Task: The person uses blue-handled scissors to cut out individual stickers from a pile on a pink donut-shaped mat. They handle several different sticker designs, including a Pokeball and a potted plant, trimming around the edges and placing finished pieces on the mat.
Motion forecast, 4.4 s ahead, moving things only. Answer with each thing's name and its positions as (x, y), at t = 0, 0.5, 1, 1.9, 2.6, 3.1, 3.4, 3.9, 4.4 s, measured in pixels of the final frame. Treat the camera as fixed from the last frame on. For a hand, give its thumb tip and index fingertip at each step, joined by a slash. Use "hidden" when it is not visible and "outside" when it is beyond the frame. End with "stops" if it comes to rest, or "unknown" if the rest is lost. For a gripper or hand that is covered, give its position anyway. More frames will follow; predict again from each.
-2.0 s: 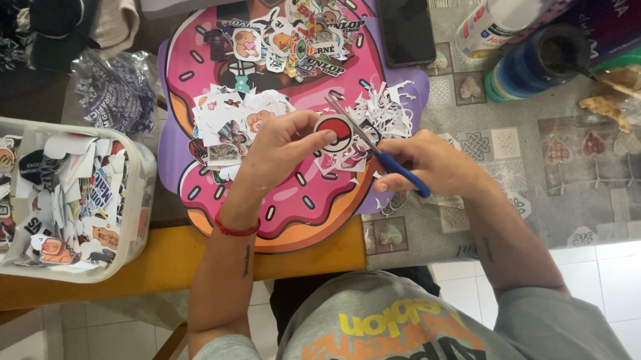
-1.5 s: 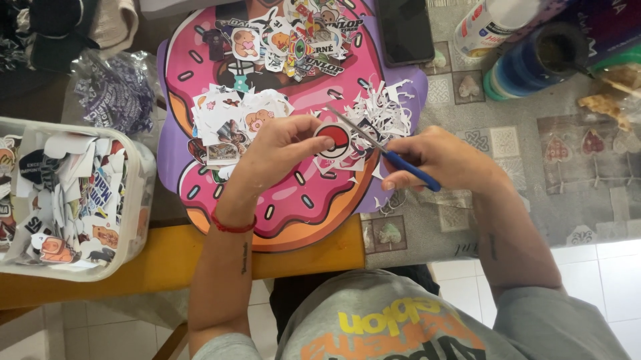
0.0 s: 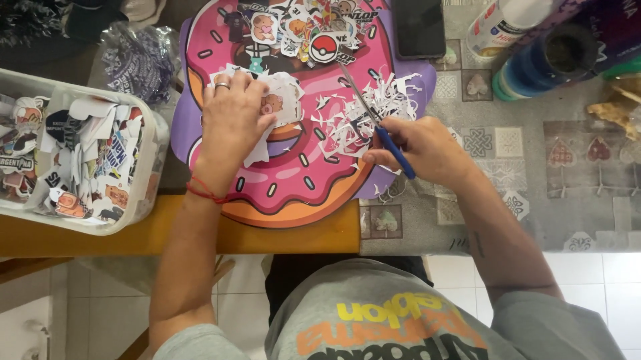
blue-handled scissors: (380, 127) (378, 127) (376, 128) (376, 131) (372, 134) (371, 132) (375, 131) (403, 103) (406, 106)
black and gold portrait sticker: hidden hidden hidden (274, 103) (274, 103) (256, 85) (251, 87) (370, 143) (368, 143)
pile of untrimmed stickers: (260, 108) (261, 107) (256, 104) (250, 127) stops
left hand: (271, 120)/(262, 92) (271, 121)/(261, 95) (267, 146)/(272, 125) (268, 152)/(239, 111) (250, 116)/(246, 99) (270, 100)/(240, 68) (269, 103)/(238, 67) (369, 170)/(371, 116) (215, 69)/(232, 49)
right hand: (364, 158)/(377, 150) (362, 160)/(376, 150) (361, 163)/(373, 152) (361, 161)/(372, 151) (360, 167)/(372, 153) (359, 165)/(376, 155) (361, 162)/(376, 155) (377, 135)/(383, 113) (380, 133)/(385, 118)

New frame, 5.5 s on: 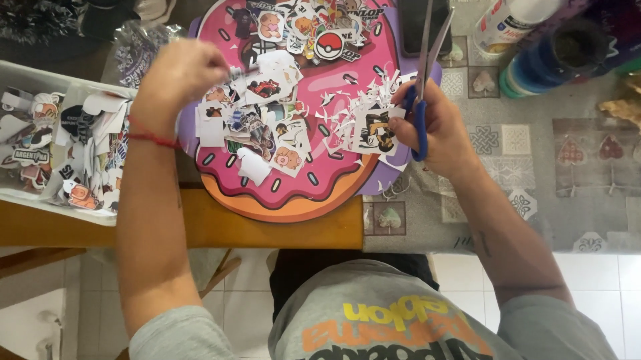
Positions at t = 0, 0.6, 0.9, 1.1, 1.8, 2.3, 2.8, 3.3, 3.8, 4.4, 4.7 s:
blue-handled scissors: (420, 98) (417, 100) (415, 100) (415, 99) (411, 101) (410, 102) (411, 105) stops
pile of untrimmed stickers: (254, 116) (261, 122) (260, 118) (252, 122) (237, 126) (248, 123) (249, 125) (257, 123) (253, 122) (248, 121) (247, 123)
left hand: (222, 75)/(227, 81) (278, 95)/(267, 77) (267, 79)/(267, 62) (256, 63)/(259, 52) (213, 118)/(244, 82) (247, 136)/(244, 104) (261, 120)/(249, 87) (272, 111)/(251, 88) (281, 73)/(266, 91) (276, 125)/(283, 118) (279, 165)/(274, 148)
right hand: (390, 122)/(395, 108) (388, 124)/(394, 109) (387, 125)/(393, 111) (387, 125)/(392, 111) (385, 125)/(388, 110) (384, 126)/(389, 111) (385, 127)/(389, 113) (383, 127)/(387, 114) (384, 130)/(388, 114) stops

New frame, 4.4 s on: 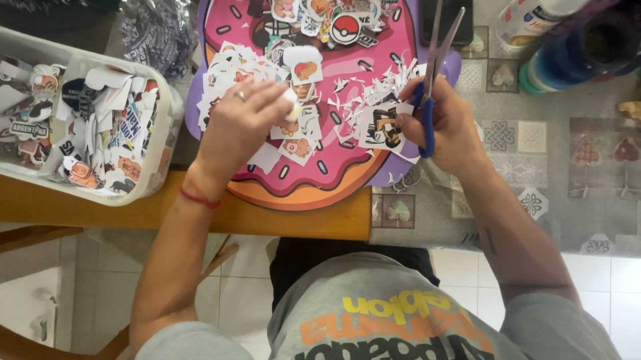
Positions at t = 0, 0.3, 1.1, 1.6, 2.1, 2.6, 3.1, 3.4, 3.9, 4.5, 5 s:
blue-handled scissors: (428, 95) (425, 97) (422, 97) (422, 97) (422, 98) (422, 98) (420, 97) (421, 98) (431, 94) (384, 115) (385, 115)
black and gold portrait sticker: (384, 129) (383, 128) (379, 130) (380, 131) (380, 131) (379, 132) (378, 131) (380, 129) (385, 118) (356, 85) (355, 85)
potted plant sticker: hidden hidden hidden (305, 40) (315, 57) stops
left hand: (285, 108)/(294, 101) (287, 150)/(282, 132) (272, 73)/(277, 46) (264, 36)/(271, 25) (249, 46)/(254, 40) (264, 47)/(240, 66) (221, 67)/(243, 53) (219, 49)/(230, 32) (379, 124)/(379, 118) (353, 86)/(355, 96) (349, 82)/(356, 90)
right hand: (399, 122)/(406, 100) (397, 122)/(404, 101) (395, 121)/(400, 106) (396, 121)/(400, 104) (394, 122)/(399, 107) (394, 121)/(398, 106) (393, 122)/(398, 106) (393, 119)/(399, 104) (392, 111)/(405, 89) (365, 146)/(376, 141) (366, 147)/(378, 141)

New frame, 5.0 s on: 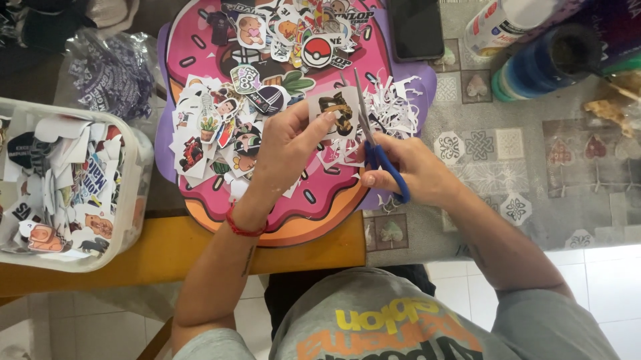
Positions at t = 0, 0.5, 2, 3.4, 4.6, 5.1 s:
blue-handled scissors: (370, 142) (369, 140) (374, 138) (388, 145) (383, 156) (381, 156)
black and gold portrait sticker: (335, 115) (338, 113) (344, 117) (341, 137) (330, 136) (329, 132)
left hand: (330, 114)/(337, 119) (332, 118)/(339, 122) (337, 122)/(345, 126) (332, 145)/(337, 145) (325, 126)/(326, 129) (328, 122)/(327, 131)
right hand: (354, 177)/(364, 167) (356, 176)/(361, 168) (361, 175)/(368, 172) (384, 184)/(392, 176) (383, 194)/(392, 183) (381, 196)/(389, 185)

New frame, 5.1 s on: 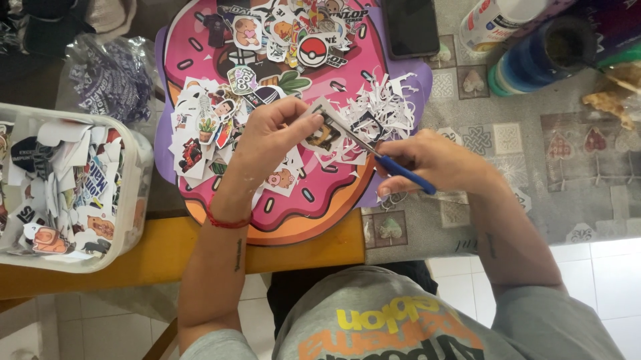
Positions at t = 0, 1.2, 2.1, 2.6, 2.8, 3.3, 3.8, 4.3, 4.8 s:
blue-handled scissors: (377, 154) (371, 148) (378, 139) (383, 140) (387, 142) (386, 147) (381, 149) (370, 143) (395, 116)
black and gold portrait sticker: (324, 131) (327, 126) (331, 117) (324, 115) (320, 112) (314, 109) (321, 120) (332, 119) (320, 104)
left hand: (322, 121)/(321, 130) (321, 117)/(320, 123) (324, 125)/(322, 128) (316, 118)/(316, 119) (313, 113)/(314, 111) (303, 102)/(305, 103) (313, 113)/(315, 118) (321, 114)/(324, 118) (309, 109)/(315, 111)
right hand: (377, 194)/(385, 182) (366, 186)/(376, 178) (369, 180)/(377, 172) (375, 179)/(384, 170) (380, 182)/(391, 174) (382, 186)/(391, 177) (380, 188)/(387, 177) (360, 182)/(362, 172) (380, 150)/(377, 149)

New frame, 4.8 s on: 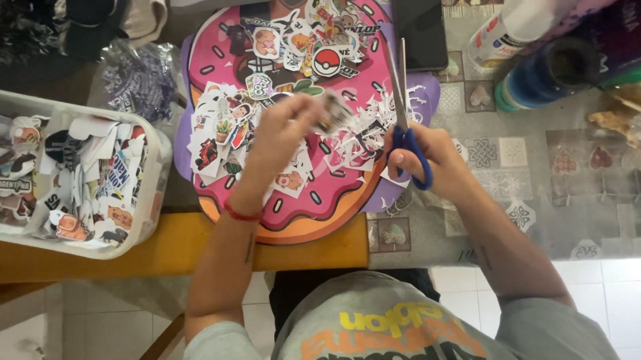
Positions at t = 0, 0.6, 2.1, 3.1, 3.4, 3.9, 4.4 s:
blue-handled scissors: (403, 124) (403, 125) (399, 127) (394, 130) stops
black and gold portrait sticker: (332, 110) (265, 24) hidden hidden hidden hidden hidden
left hand: (321, 114)/(326, 117) (253, 9)/(261, 20) (223, 21)/(239, 27) (233, 24)/(259, 17) (245, 48)/(262, 49) (218, 46)/(232, 32) (262, 104)/(247, 81)
right hand: (387, 155)/(384, 155) (388, 153)/(386, 157) (381, 156)/(385, 153) (376, 162)/(382, 157) stops

